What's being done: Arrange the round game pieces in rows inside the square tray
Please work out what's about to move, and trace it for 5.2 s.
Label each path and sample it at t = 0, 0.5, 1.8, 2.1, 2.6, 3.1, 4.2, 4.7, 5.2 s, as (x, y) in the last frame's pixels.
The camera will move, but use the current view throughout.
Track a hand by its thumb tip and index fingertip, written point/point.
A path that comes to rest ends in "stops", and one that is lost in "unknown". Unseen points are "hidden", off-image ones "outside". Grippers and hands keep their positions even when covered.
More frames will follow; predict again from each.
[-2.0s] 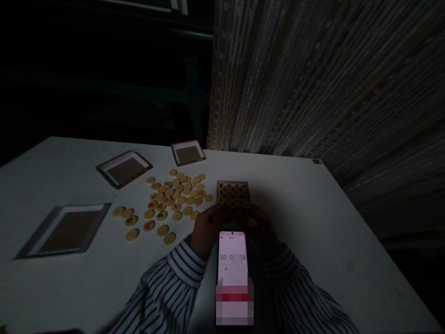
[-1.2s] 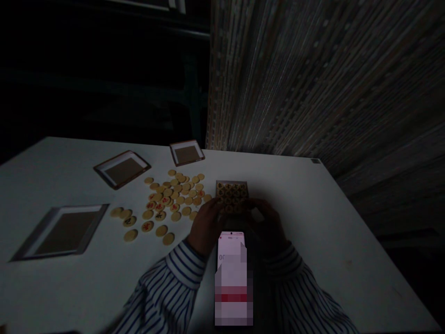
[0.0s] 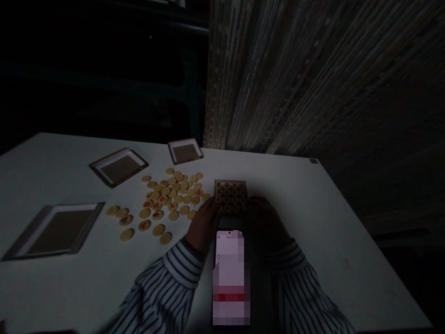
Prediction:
left hand: (220, 213)/(222, 202) (220, 213)/(222, 204) (220, 213)/(222, 204) (220, 213)/(222, 203) (220, 214)/(221, 203) (218, 214)/(221, 203) (217, 211)/(220, 205) (216, 210)/(218, 208) (194, 231)/(196, 229)
right hand: (246, 209)/(244, 202) (245, 210)/(243, 203) (245, 209)/(242, 202) (245, 209)/(242, 202) (246, 209)/(242, 202) (247, 211)/(242, 201) (260, 200)/(258, 198) stops

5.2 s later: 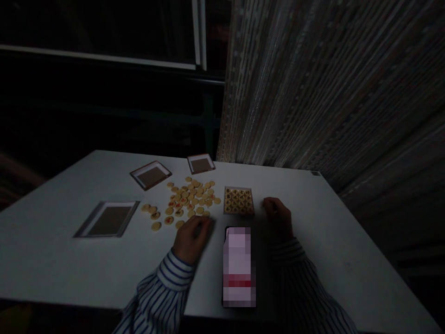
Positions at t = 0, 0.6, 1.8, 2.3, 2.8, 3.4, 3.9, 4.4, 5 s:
round wooden game piece: hidden hidden hidden hidden hidden (162, 221) (162, 221) (172, 222) (191, 221)
left hand: (209, 223)/(211, 223) (170, 231)/(172, 224) (167, 224)/(168, 218) (168, 225)/(170, 217) (169, 223)/(171, 218) (165, 223)/(165, 216) (165, 224)/(162, 216) (174, 226)/(170, 218) (193, 224)/(190, 217)
right hand: (266, 202)/(264, 201) (260, 207)/(259, 203) (180, 242)/(173, 229) (181, 234)/(175, 221) (177, 234)/(174, 221) (176, 233)/(174, 221) (175, 235)/(173, 222) (182, 242)/(179, 225) (221, 231)/(218, 222)

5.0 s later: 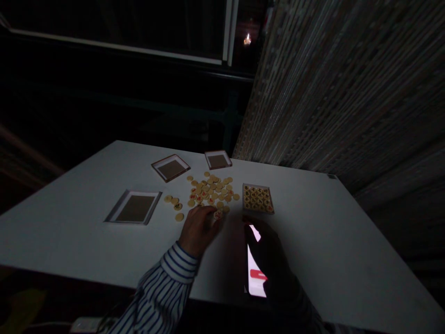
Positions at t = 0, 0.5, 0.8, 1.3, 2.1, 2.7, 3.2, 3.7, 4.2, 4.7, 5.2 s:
left hand: (219, 218)/(217, 211) (238, 216)/(240, 213) (250, 207)/(250, 203) (259, 198)/(259, 193) (260, 205)/(261, 202) (254, 202)/(255, 202) (253, 201)/(252, 199) (254, 201)/(255, 199) (255, 202)/(254, 200) (255, 202)/(256, 200) (252, 201)/(252, 199)
right hand: (249, 226)/(243, 217) (274, 218)/(270, 211) (278, 214)/(274, 207) (270, 202)/(266, 197) (264, 203)/(261, 202) (263, 203)/(259, 202) (263, 204)/(259, 200) (263, 204)/(259, 200) (264, 203)/(258, 202) (260, 207)/(258, 199) (263, 206)/(262, 199)

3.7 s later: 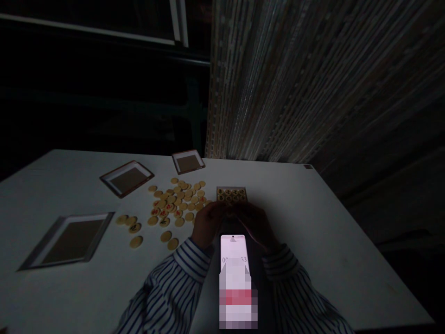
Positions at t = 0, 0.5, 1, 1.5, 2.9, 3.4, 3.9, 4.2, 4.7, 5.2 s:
right hand: (235, 211)/(231, 207) (236, 210)/(230, 209) (232, 215)/(229, 206) (236, 212)/(234, 205) (239, 214)/(238, 206) (238, 213)/(237, 207) (238, 213)/(237, 208) (238, 214)/(237, 208) (239, 213)/(239, 206) (244, 212)/(244, 205)

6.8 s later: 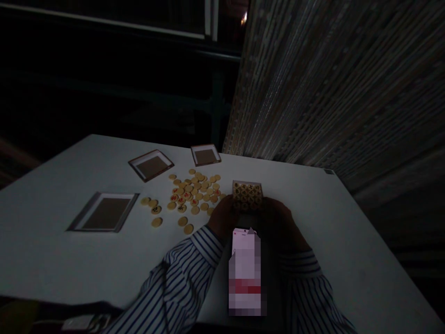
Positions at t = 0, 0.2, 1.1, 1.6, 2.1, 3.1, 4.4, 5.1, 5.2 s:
round wooden game piece with red character: hidden hidden hidden hidden hidden hidden (171, 191) (169, 218) (170, 218)
left hand: (237, 209)/(240, 200) (234, 212)/(237, 207) (161, 203)/(163, 200) (145, 203)/(148, 200) (141, 201)/(143, 198) (140, 202)/(144, 198) (147, 204)/(153, 200) (139, 203)/(143, 200) (139, 204)/(142, 200)
right hand: (261, 208)/(260, 199) (263, 207)/(263, 198) (221, 201)/(218, 200) (191, 199)/(191, 195) (185, 198)/(187, 193) (179, 191)/(177, 188) (171, 191)/(170, 187) (167, 220)/(170, 218) (167, 221)/(170, 219)

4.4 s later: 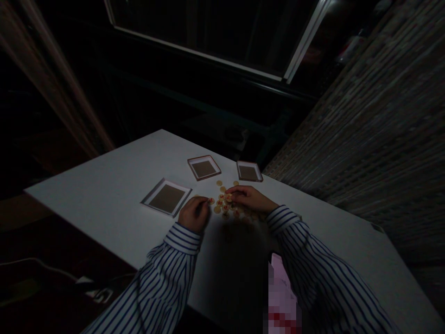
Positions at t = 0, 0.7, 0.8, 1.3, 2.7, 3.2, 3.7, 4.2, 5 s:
round wooden game piece with red character: (228, 198) (218, 221) (217, 221) hidden hidden hidden hidden hidden hidden
round wooden game piece: hidden hidden hidden hidden (236, 227) (230, 211) (236, 213) (239, 222) hidden
left hand: (207, 203)/(209, 201) (199, 200)/(199, 197) (199, 200)/(199, 197) (211, 211)/(210, 206) (236, 232)/(240, 225) (230, 212)/(228, 206) (233, 213)/(231, 208) (232, 214)/(228, 210) (229, 231)/(229, 225)
right hand: (230, 198)/(226, 194) (217, 223)/(217, 221) (215, 223)/(216, 222) (236, 217)/(235, 215) (258, 207)/(252, 200) (256, 210)/(250, 203) (240, 220)/(236, 213) (241, 224)/(238, 221) (241, 235)/(239, 234)

